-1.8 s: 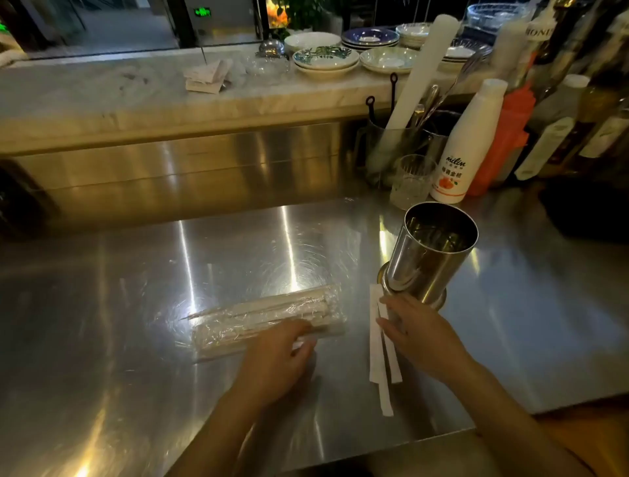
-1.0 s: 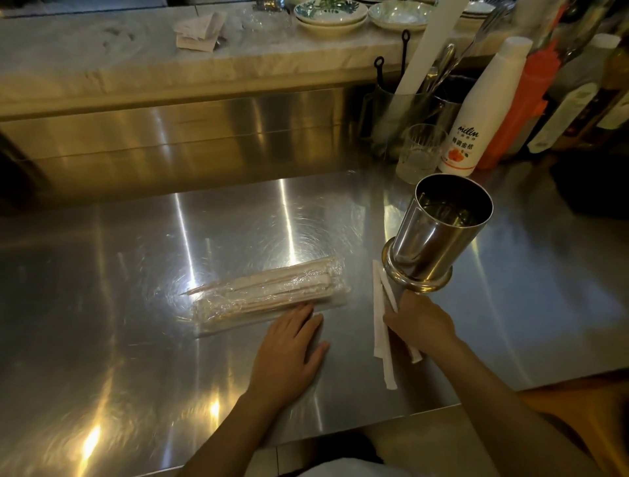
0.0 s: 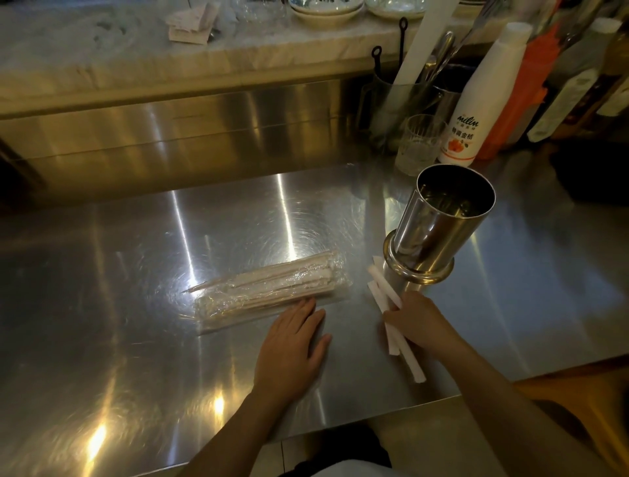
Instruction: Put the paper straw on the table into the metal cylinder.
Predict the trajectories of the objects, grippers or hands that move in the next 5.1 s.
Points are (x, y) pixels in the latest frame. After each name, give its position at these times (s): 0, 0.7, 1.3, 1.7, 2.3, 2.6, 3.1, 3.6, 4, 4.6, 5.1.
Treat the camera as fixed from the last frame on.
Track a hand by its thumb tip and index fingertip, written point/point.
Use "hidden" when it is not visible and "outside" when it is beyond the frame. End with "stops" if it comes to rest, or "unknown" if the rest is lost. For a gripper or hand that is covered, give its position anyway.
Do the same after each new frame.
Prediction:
white paper-wrapped straws (pair): (399, 317) (416, 306) (477, 165) (467, 179) (440, 185) (427, 189) stops
white paper-wrapped straw: (385, 310) (385, 310) (385, 310) (385, 310) (385, 310) (381, 312) (398, 323) (418, 182) (478, 149) (438, 194) (437, 192)
right hand: (381, 310)/(389, 304) (392, 281)/(384, 282) (457, 142)/(453, 161) (450, 177)/(461, 170) (402, 199)/(402, 196) (364, 280)/(370, 266) (369, 294)/(369, 292) (414, 164)/(413, 163) (468, 145)/(475, 139) (443, 190)/(453, 190) (362, 195)/(362, 196)

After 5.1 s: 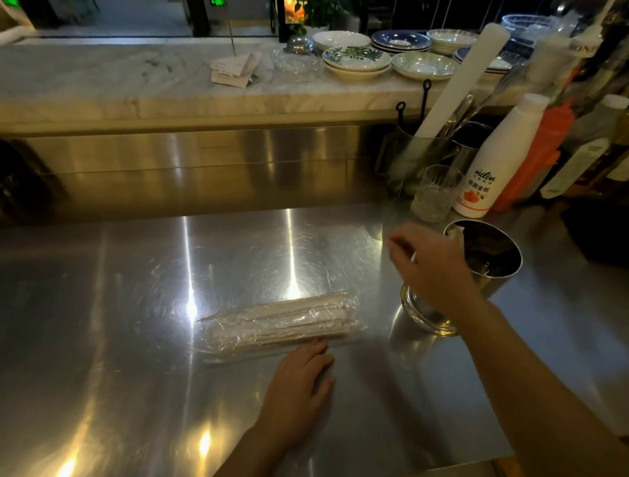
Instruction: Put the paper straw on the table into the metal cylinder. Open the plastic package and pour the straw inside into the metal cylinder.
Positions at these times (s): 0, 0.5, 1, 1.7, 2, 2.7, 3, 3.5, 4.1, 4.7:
clear plastic package: (282, 326) (286, 324) (287, 335) (286, 344) (285, 343) (291, 332) (292, 316) (288, 313) (282, 286) (279, 265)
bundle of paper-wrapped straws: (280, 324) (286, 324) (289, 335) (292, 347) (291, 348) (296, 346) (301, 340) (304, 358) (303, 355) (297, 335)
left hand: (335, 370)/(338, 353) (290, 310)/(280, 282) (291, 325)/(277, 296) (285, 345)/(283, 348) (283, 352)/(283, 356) (300, 366)/(294, 341) (293, 360)/(283, 325) (308, 361)/(301, 342) (302, 375)/(303, 345) (309, 368)/(302, 328)
right hand: (388, 243)/(387, 243) (310, 299)/(311, 266) (303, 331)/(309, 310) (298, 318)/(305, 297) (300, 308)/(304, 307) (291, 310)/(297, 288) (300, 274)/(300, 277) (301, 248)/(303, 250) (316, 202)/(317, 199) (314, 170)/(314, 164)

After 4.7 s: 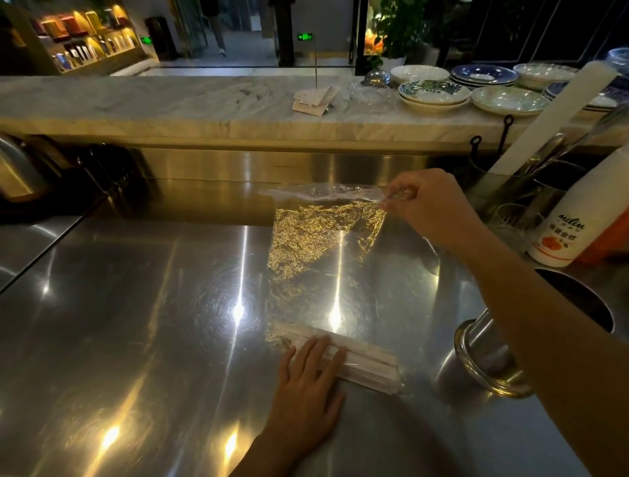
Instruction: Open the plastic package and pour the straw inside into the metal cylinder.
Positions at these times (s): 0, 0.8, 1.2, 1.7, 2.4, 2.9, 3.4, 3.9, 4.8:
clear plastic package: (330, 285) (333, 278) (335, 243) (365, 224) (376, 231) (351, 197) (337, 250) (337, 272) (337, 270)
bundle of paper-wrapped straws: (337, 358) (338, 352) (332, 329) (391, 287) (401, 310) (398, 281) (441, 305) (430, 310) (405, 297)
left hand: (346, 394)/(343, 352) (365, 192)/(366, 183) (357, 145)/(357, 146) (423, 143)/(463, 82) (448, 170)/(457, 164) (402, 67)/(406, 74) (295, 146)/(301, 149) (269, 197)/(274, 198) (359, 219)/(357, 221)
right hand: (378, 198)/(378, 193) (365, 200)/(370, 197) (412, 192)/(438, 137) (411, 191)/(408, 186) (432, 195)/(425, 191) (434, 260)/(433, 259) (469, 238)/(471, 232) (447, 233)/(445, 224) (446, 252)/(443, 248)

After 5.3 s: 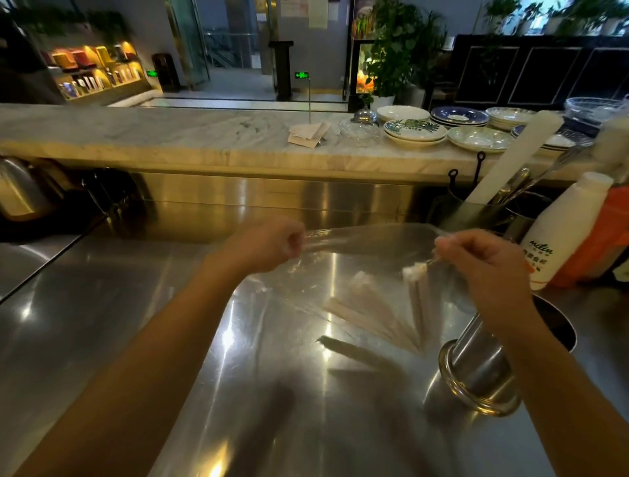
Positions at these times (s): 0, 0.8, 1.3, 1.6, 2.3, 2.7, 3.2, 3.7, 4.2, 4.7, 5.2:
clear plastic package: (354, 280) (354, 280) (369, 251) (385, 210) (502, 143) outside outside outside outside outside outside
bundle of paper-wrapped straws: (388, 313) (369, 333) (341, 301) (366, 265) (466, 250) (596, 289) outside outside outside outside outside
left hand: (300, 252)/(301, 253) (334, 249)/(333, 223) (378, 192)/(370, 198) (403, 124)/(397, 133) (516, 21)/(499, 34) outside outside outside outside outside outside
right hand: (442, 240)/(435, 244) (445, 242)/(438, 240) (456, 267)/(458, 253) (422, 298)/(430, 281) (556, 297)/(558, 291) outside outside outside outside outside outside

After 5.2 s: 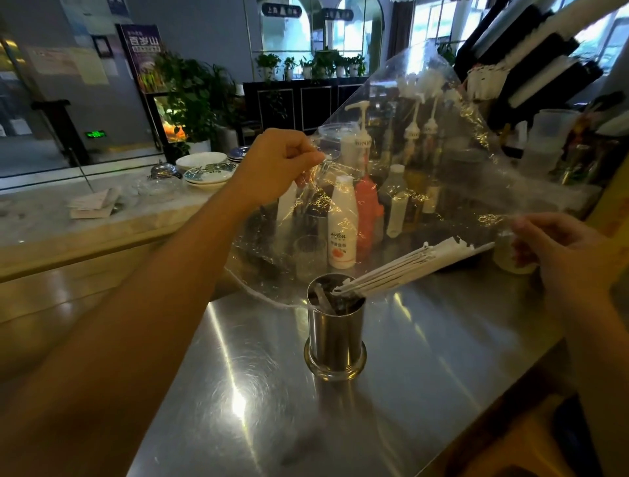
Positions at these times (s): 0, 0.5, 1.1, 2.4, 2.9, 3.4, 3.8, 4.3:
clear plastic package: (386, 187) (391, 194) (366, 194) (297, 195) (270, 202) (260, 205) (257, 203) (234, 206)
bundle of paper-wrapped straws: (408, 268) (401, 270) (391, 264) (359, 249) (344, 266) (325, 291) stops
left hand: (321, 152)/(317, 162) (325, 156)/(324, 166) (285, 177)/(289, 178) (223, 213)/(225, 218) (206, 217)/(212, 220) (206, 222)/(211, 221) (208, 223)/(214, 227) (181, 194)/(160, 192)
right hand: (525, 214)/(521, 212) (472, 254)/(461, 248) (463, 228)/(456, 226) (406, 157)/(404, 169) (383, 135)/(383, 141) (366, 162)/(360, 169) (364, 199)/(361, 199) (355, 168)/(364, 158)

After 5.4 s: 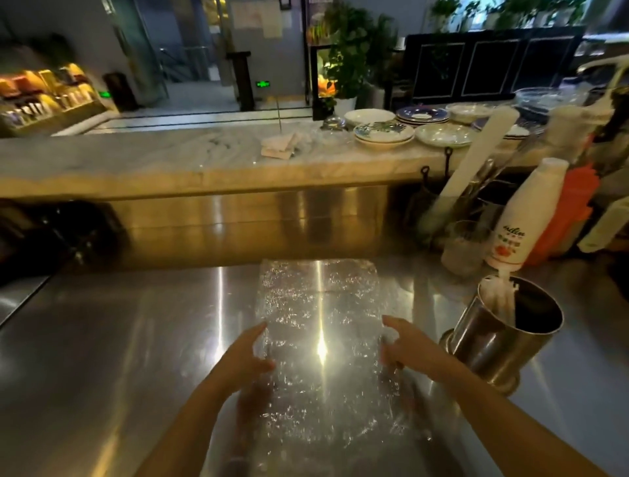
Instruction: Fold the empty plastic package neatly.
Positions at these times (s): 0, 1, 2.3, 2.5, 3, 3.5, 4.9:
clear plastic package: (322, 359) (344, 348) (344, 348) (344, 348) (344, 348) (344, 348) (335, 351)
left hand: (274, 364)/(267, 318) (414, 284)/(414, 278) (507, 302)/(516, 285) (493, 297)/(499, 276) (341, 290)/(336, 273) (270, 341)/(263, 327) (250, 349)/(261, 342)
right hand: (379, 354)/(376, 321) (428, 293)/(418, 268) (503, 300)/(497, 293) (498, 286)/(493, 272) (395, 284)/(395, 265) (375, 323)/(373, 306) (392, 330)/(381, 320)

